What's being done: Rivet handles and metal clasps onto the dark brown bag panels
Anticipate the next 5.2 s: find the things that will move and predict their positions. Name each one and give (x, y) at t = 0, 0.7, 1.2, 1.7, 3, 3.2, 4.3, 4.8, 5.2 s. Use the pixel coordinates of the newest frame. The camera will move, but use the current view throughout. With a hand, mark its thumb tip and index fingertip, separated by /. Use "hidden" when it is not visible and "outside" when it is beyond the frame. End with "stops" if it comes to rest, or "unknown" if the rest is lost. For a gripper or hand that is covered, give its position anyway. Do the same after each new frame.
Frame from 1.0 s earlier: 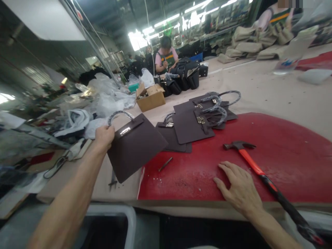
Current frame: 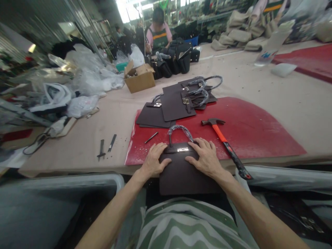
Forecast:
dark brown bag panel with handle: (187, 170) (183, 169) (184, 165) (184, 161) (182, 160) (185, 164) stops
pronged metal punch with crossbar: (101, 149) (101, 149) (101, 149) (101, 149) (100, 141) (100, 146) (150, 150) stops
left hand: (170, 157)/(169, 145) (173, 168)/(168, 147) (172, 167)/(168, 149) (163, 156)/(161, 146) (108, 143)/(104, 144) (105, 149)/(101, 150) (158, 154)/(157, 149) stops
right hand: (187, 155)/(188, 143) (183, 158)/(187, 143) (173, 162)/(172, 147) (173, 162)/(172, 146) (172, 157)/(171, 145) (173, 159)/(172, 146) stops

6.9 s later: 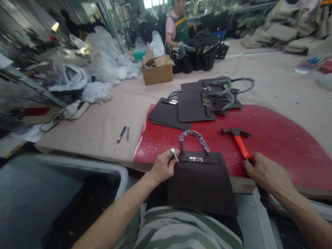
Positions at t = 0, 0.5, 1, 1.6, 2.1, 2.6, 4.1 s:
dark brown bag panel with handle: (200, 183) (200, 183) (200, 183) (200, 183) (202, 184) (198, 176) (205, 183)
claw hammer with orange and black handle: (247, 158) (262, 153) (271, 157) (278, 160) stops
pronged metal punch with crossbar: (174, 154) (177, 152) (176, 154) (173, 156) (168, 157) (160, 146) (210, 153)
left hand: (176, 159)/(180, 155) (176, 159)/(180, 157) (176, 159)/(180, 155) (176, 159)/(179, 157) (174, 159)/(176, 158) (171, 152)/(171, 150) (216, 160)/(219, 159)
right hand: (245, 157)/(256, 165) (240, 159)/(244, 168) unknown

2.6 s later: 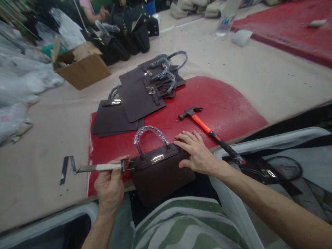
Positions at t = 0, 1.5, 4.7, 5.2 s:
dark brown bag panel with handle: (162, 173) (169, 176) hidden (174, 175)
pronged metal punch with crossbar: (104, 167) (165, 145) hidden (160, 147)
left hand: (122, 165)/(123, 162) (171, 149)/(174, 146) unknown

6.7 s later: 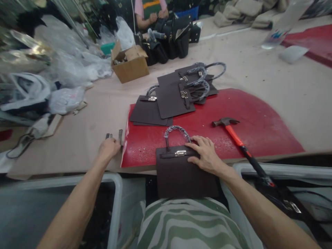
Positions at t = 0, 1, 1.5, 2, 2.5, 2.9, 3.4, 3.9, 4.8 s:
dark brown bag panel with handle: (185, 172) (185, 173) (184, 173) (185, 174) (181, 170) (180, 169) (177, 170) (177, 171) (175, 171)
flat dark metal chisel punch: (107, 137) (107, 137) (107, 137) (107, 137) (107, 137) (107, 137) (104, 142) (107, 143) (97, 143)
left hand: (117, 142)/(116, 147) (167, 156)/(168, 155) (162, 147)/(161, 148) (165, 151)/(166, 147) (123, 145)/(125, 144) (102, 147)/(101, 150) (105, 147)/(100, 148) (111, 138)/(106, 142) (107, 147)/(103, 146)
right hand: (187, 156)/(184, 144) (191, 153)/(190, 151) (193, 147)/(188, 139) (189, 148)/(186, 139) (179, 159)/(179, 144) (178, 160)/(177, 146) (177, 163)/(177, 147) stops

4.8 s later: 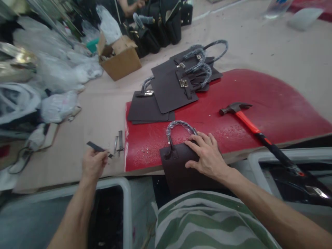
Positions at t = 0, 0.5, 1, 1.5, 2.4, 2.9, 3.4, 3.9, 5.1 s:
dark brown bag panel with handle: (187, 169) (191, 168) (190, 170) (190, 169) (190, 169) (198, 169) (198, 169) (198, 169) (192, 169)
claw hammer with orange and black handle: (257, 132) (257, 132) (257, 132) (257, 132) (257, 132) (259, 131) (269, 143) (271, 162) (249, 133)
flat dark metal chisel punch: (99, 149) (137, 153) (141, 153) (172, 154) (179, 154) (183, 152) (186, 148) (185, 150) (184, 155)
left hand: (110, 151)/(106, 150) (141, 149)/(141, 149) (147, 154)/(143, 149) (179, 155)/(180, 152) (184, 154)/(185, 151) (186, 153)/(188, 150) (187, 152)/(188, 150) (187, 152)/(189, 150) (187, 155)/(188, 151)
right hand: (187, 162)/(187, 142) (187, 159)/(186, 142) (192, 160)/(186, 143) (192, 160)/(186, 143) (192, 160)/(187, 144) (236, 138)/(238, 127) (251, 136)/(259, 139) (268, 175)/(275, 183) (192, 160)/(190, 142)

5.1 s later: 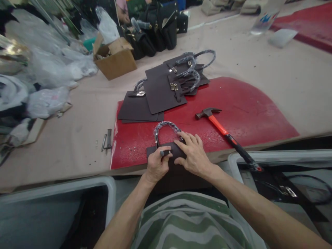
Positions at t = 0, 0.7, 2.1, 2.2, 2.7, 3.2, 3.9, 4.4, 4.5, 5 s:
claw hammer with orange and black handle: (226, 135) (226, 135) (225, 133) (226, 135) (238, 137) (228, 135) (219, 132) stops
flat dark metal chisel punch: (165, 153) (161, 154) (170, 146) (171, 147) (173, 146) (173, 144) (172, 147) (116, 142) (97, 143) (96, 139)
left hand: (169, 153)/(171, 149) (167, 153)/(167, 150) (173, 149)/(175, 148) (174, 149)/(176, 147) (174, 149)/(176, 148) (175, 149)/(176, 147) (174, 150)/(176, 148) (122, 142)/(123, 143) (100, 144)/(102, 146) (97, 138)/(98, 139)
right hand: (175, 159)/(174, 141) (175, 158)/(174, 142) (213, 140)/(214, 131) (221, 139)/(222, 134) (229, 140)/(234, 151) unknown

